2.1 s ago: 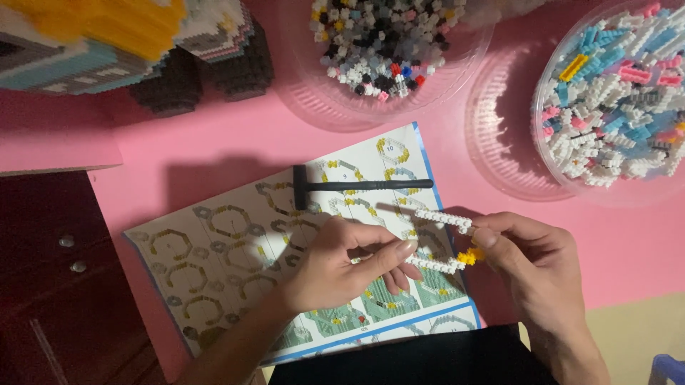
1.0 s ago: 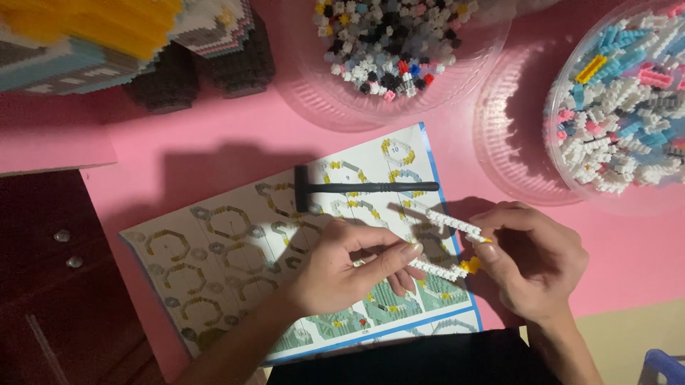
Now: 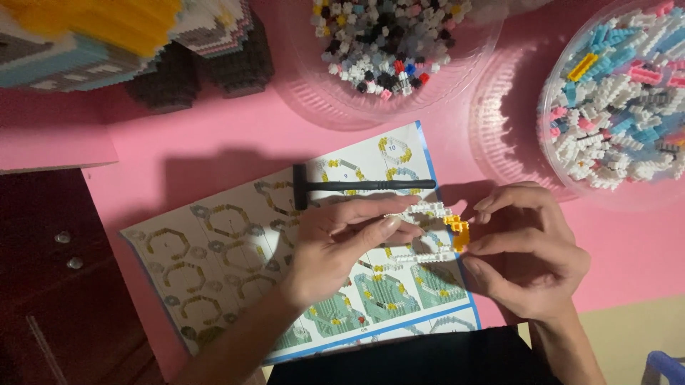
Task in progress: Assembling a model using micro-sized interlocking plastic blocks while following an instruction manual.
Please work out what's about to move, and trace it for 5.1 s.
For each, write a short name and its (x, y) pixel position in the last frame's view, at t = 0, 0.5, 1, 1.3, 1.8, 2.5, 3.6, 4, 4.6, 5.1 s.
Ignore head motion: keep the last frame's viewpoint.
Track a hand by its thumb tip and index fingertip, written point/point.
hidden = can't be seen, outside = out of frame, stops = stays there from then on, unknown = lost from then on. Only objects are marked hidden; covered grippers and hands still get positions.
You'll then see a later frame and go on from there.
white and yellow block assembly: (432, 233) (435, 235) (434, 235) (433, 233) (432, 233) (434, 211) (437, 221) (437, 220) (434, 246) (433, 246)
left hand: (395, 226)/(409, 201) (395, 226)/(411, 202) (394, 225)/(411, 201) (394, 225)/(410, 201) (394, 227)/(407, 203) (391, 221)/(407, 218) (399, 233)/(412, 236) (400, 232)/(411, 236) (405, 240)/(405, 218) (406, 241)/(403, 219)
right hand: (463, 257)/(473, 247) (442, 263)/(461, 228) (445, 266)/(465, 237) (450, 264)/(466, 243) (488, 261)/(468, 249) (457, 256)/(470, 229) (497, 219)/(484, 206) (497, 219)/(480, 205) (504, 234)/(485, 218) (483, 266)/(454, 261)

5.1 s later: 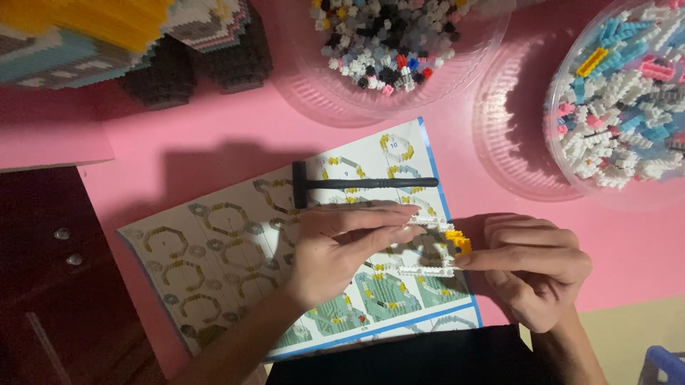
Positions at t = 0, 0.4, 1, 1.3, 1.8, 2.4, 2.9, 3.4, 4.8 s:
white and yellow block assembly: (436, 247) (437, 246) (436, 244) (435, 245) (436, 243) (437, 237) (436, 232) (435, 238) (440, 264)
left hand: (408, 242)/(406, 219) (408, 238)/(411, 224) (406, 239)/(411, 227) (407, 241)/(411, 226) (406, 238)/(411, 226) (405, 232)/(408, 217) (405, 224)/(410, 212) (401, 235)/(405, 218) (411, 244)/(419, 242)
right hand: (487, 267)/(457, 262) (485, 268)/(456, 263) (503, 272)/(470, 259) (498, 269)/(469, 269) (492, 272)/(462, 271) (485, 267)/(459, 263) (485, 258)/(461, 260) (498, 290)/(477, 246) (571, 217)/(561, 230)

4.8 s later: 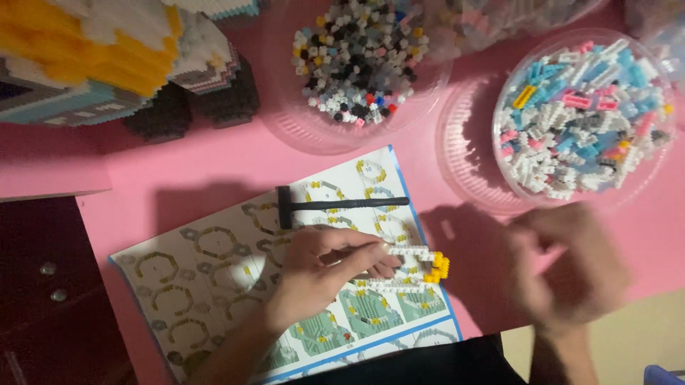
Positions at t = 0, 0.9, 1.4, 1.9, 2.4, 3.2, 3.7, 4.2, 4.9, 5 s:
white and yellow block assembly: (412, 268) (404, 267) (404, 267) (404, 266) (391, 269) (394, 266) (385, 265) (387, 266) stops
small white block: hidden hidden (546, 223) (449, 231) (376, 237) hidden hidden (385, 238) stops
left hand: (385, 252)/(394, 251) (376, 248)/(387, 248) (375, 248)/(387, 251) (377, 250)/(389, 247) (378, 251)/(389, 243) (390, 262)/(388, 231) (380, 252)/(382, 240) (372, 241)/(373, 261) (368, 237)/(377, 248) (370, 240)/(377, 256)
right hand: (519, 220)/(512, 232) (566, 131)/(564, 122) (567, 219)/(557, 219) (464, 243)/(454, 231) (396, 266)/(387, 245) (397, 258)/(390, 245) (388, 265)/(394, 241) (401, 244)/(390, 231) (396, 236)/(386, 229) (397, 234)/(386, 226)

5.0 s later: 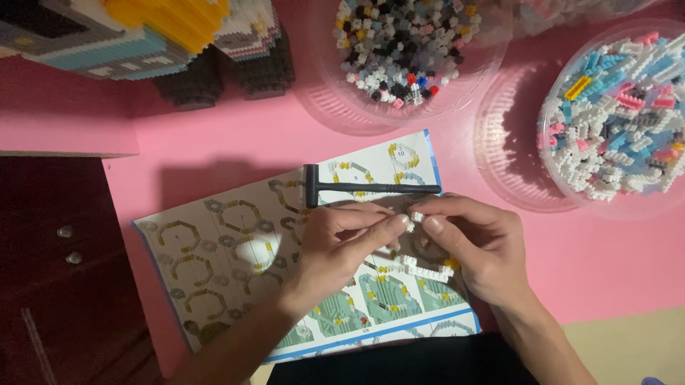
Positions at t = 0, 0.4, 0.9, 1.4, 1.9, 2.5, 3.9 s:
white and yellow block assembly: (421, 253) (427, 257) (422, 256) (411, 246) (403, 244) (401, 243) (406, 253)
small white block: (415, 219) (415, 224) (412, 223) (404, 215) (402, 213) (402, 214) (405, 222)
left hand: (403, 225)/(405, 242) (405, 226)/(409, 240) (402, 222)/(401, 247) (396, 209)/(395, 243) (393, 209)/(395, 238) (392, 211)/(394, 238) (410, 222)/(405, 228)
right hand: (429, 221)/(416, 213) (430, 224)/(414, 215) (425, 223)/(412, 215) (414, 220)/(407, 211) (410, 218)/(403, 211) (409, 221)/(403, 215) (408, 223)/(400, 217)

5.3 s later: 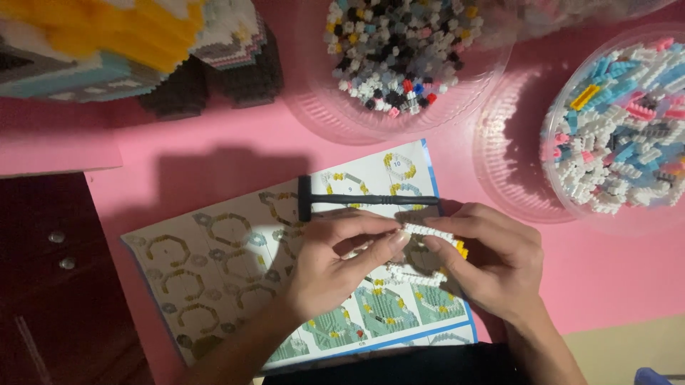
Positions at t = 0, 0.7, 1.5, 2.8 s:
white and yellow block assembly: (426, 255) (406, 252) (386, 264) (391, 275)
left hand: (401, 241)/(405, 231) (381, 225)/(392, 225) (387, 229)/(392, 215) (416, 263)/(414, 250)
right hand: (427, 239)/(427, 225) outside outside outside

